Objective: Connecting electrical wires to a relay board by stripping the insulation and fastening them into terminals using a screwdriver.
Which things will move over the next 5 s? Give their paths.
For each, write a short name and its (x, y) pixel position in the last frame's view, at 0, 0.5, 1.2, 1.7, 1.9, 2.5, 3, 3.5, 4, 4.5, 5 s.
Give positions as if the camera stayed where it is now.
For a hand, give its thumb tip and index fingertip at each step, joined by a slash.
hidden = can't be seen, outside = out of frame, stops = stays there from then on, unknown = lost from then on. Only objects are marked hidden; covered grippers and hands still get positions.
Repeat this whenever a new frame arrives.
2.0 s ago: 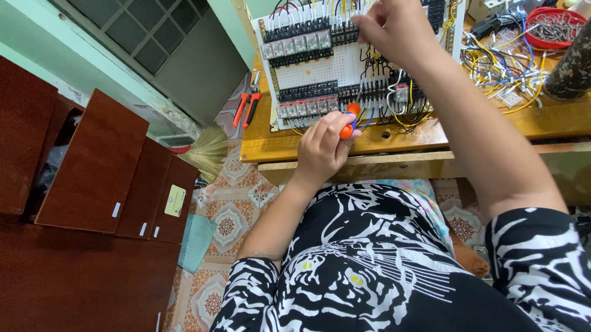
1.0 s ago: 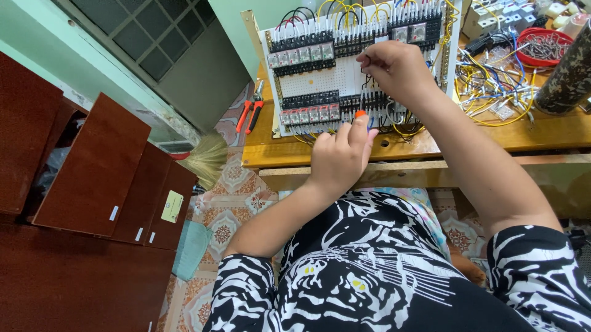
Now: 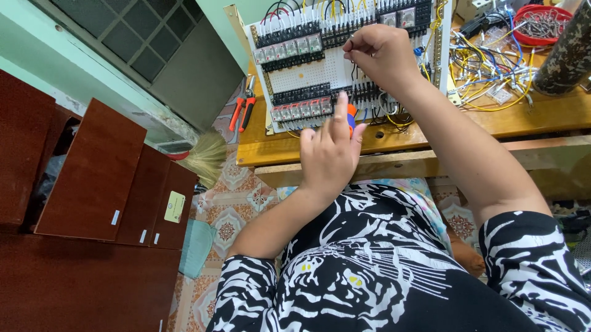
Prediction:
orange and blue screwdriver: (351, 118) (342, 138) (306, 172) (316, 184) (310, 168) (309, 178) (303, 175) (294, 172) (328, 174) (331, 180) (309, 176)
black wire with white ends: (354, 69) (353, 58) (327, 161) (338, 169) (346, 162) (329, 170) (329, 173) (325, 171) (337, 153) (335, 167) (325, 160)
left hand: (366, 126)/(342, 95) (359, 141)/(343, 129) (328, 160)/(330, 160) (329, 160)/(336, 162) (332, 156)/(336, 159) (315, 148)/(315, 156) (304, 144)/(305, 149) (286, 140)/(290, 144) (355, 166)/(352, 165) (356, 167)/(354, 169) (318, 153)/(320, 156)
right hand: (347, 51)/(350, 52) (350, 42)/(350, 37) (338, 170)/(326, 170) (341, 184)/(331, 181) (339, 168)/(333, 152) (335, 179)/(333, 183) (346, 189)/(346, 192) (348, 185)/(347, 188) (352, 172)/(346, 169) (357, 174)/(352, 174) (361, 180)/(354, 178)

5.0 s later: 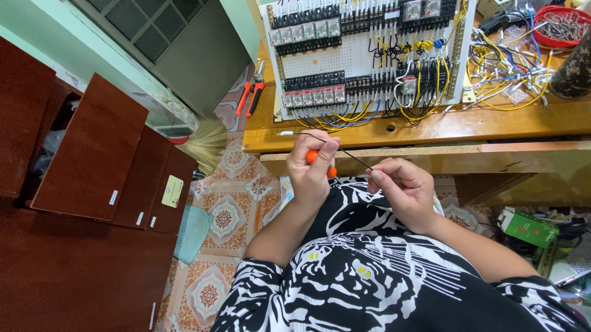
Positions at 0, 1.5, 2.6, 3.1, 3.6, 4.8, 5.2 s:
orange and blue screwdriver: (323, 165) (308, 177) (344, 271) (343, 272) (326, 69) hidden hidden
black wire with white ends: (374, 58) (374, 58) (374, 58) (374, 58) (372, 47) stops
left hand: (334, 142)/(336, 144) (318, 152)/(322, 140) (303, 326)/(306, 326) (288, 320)/(306, 314) (323, 80)/(321, 41) (360, 33)/(391, 11) (374, 36)/(397, 22)
right hand: (376, 172)/(368, 170) (515, 52)/(516, 55) (392, 45)/(387, 41) (405, 26)/(397, 29) (357, 55)/(374, 47) (366, 40)/(376, 47) (373, 41)/(380, 49)

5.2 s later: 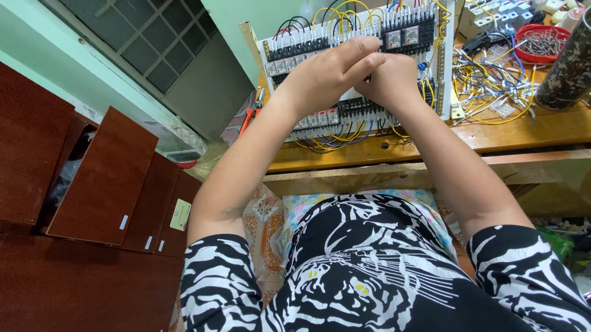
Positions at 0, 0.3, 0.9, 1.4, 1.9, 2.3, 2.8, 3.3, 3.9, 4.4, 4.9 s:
orange and blue screwdriver: hidden hidden hidden (312, 118) (348, 134) (352, 130) (358, 132) (363, 129) (369, 124) (331, 161) (330, 176)
black wire with white ends: (366, 78) (367, 78) (369, 79) (364, 82) (369, 82) (367, 77) (365, 69) (364, 68) (360, 64) (346, 138) (343, 155)
left hand: (362, 70)/(382, 58) (362, 64)/(376, 64) (371, 67)/(363, 45) (320, 125)/(308, 108) (358, 146)/(349, 128) (361, 142)/(354, 124) (366, 141)/(361, 125) (387, 121)/(378, 113) (384, 123)/(367, 98) (343, 152)/(341, 134) (332, 151)/(342, 157)
right hand: (365, 72)/(371, 78) (368, 69)/(372, 79) (353, 75)/(361, 79) (363, 82)/(370, 87) (369, 57)/(373, 56) (359, 43)/(369, 51) (364, 36)/(373, 30) (359, 38)/(371, 34) (358, 31)/(369, 29) (350, 144)/(345, 127) (345, 159)/(345, 142)

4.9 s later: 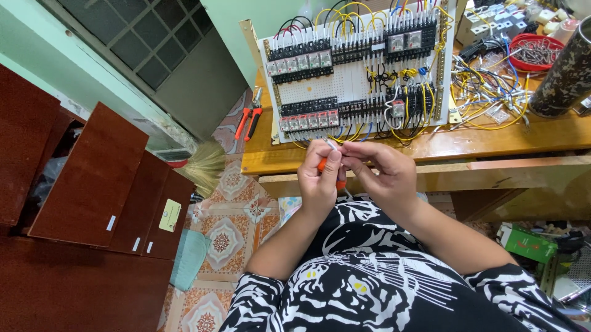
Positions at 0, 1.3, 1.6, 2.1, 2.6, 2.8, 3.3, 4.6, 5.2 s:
orange and blue screwdriver: (331, 176) (320, 166) (318, 164) (342, 176) (333, 176) (343, 183) (340, 193) (326, 172) (330, 182)
black wire with white ends: (345, 156) (337, 163) (339, 164) (346, 152) (334, 154) (354, 154) (345, 157) (370, 162) (512, 63)
left hand: (333, 151)/(343, 157) (311, 134)/(319, 140) (309, 130)/(316, 134) (364, 163)/(364, 177) (351, 160)/(360, 166) (365, 170)/(368, 175) (351, 164)/(362, 165) (347, 164)/(341, 135) (340, 170)/(345, 155)
right hand: (347, 159)/(347, 143) (352, 183)/(347, 189) (357, 186)/(352, 190) (362, 179)/(358, 183) (366, 181)/(361, 179) (364, 181)/(360, 182) (369, 194)/(369, 192) (402, 197)/(400, 197) (497, 88)/(491, 98)

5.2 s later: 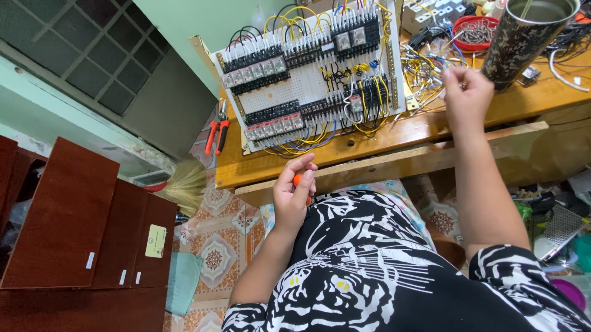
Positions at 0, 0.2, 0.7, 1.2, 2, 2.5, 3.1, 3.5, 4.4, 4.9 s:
orange and blue screwdriver: (301, 185) (304, 184) (305, 178) (282, 99) hidden hidden hidden hidden hidden hidden
left hand: (308, 172)/(312, 156) (313, 173)/(316, 158) (316, 180)/(315, 159) (293, 105)/(280, 90) (315, 64)/(320, 49) (323, 73)/(338, 57) (314, 69)/(329, 54) (321, 80)/(325, 66) (307, 62)/(324, 52) (309, 67)/(327, 44)
right hand: (445, 71)/(442, 82) (448, 59)/(446, 67) (442, 71)/(445, 91) (332, 79)/(330, 78) (319, 63)/(323, 62) (326, 66)/(329, 73) (325, 64)/(329, 74) (324, 65)/(327, 69) (318, 62)/(324, 66) (320, 63)/(329, 66)

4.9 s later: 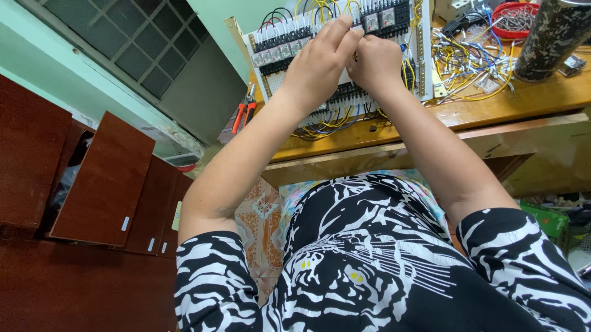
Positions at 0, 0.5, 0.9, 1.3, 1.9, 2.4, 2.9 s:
orange and blue screwdriver: hidden hidden hidden (306, 73) (335, 110) (340, 113) (339, 112)
left hand: (338, 54)/(357, 32) (336, 41)/(359, 10) (362, 34)/(347, 9) (317, 79)/(302, 56) (343, 118)/(335, 101) (346, 120)/(343, 106) (347, 120)/(343, 104)
right hand: (350, 53)/(359, 56) (348, 49)/(357, 57) (355, 49)/(360, 57) (352, 57)/(356, 58) (347, 41)/(352, 36) (352, 72)/(338, 54) (357, 70)/(343, 63)

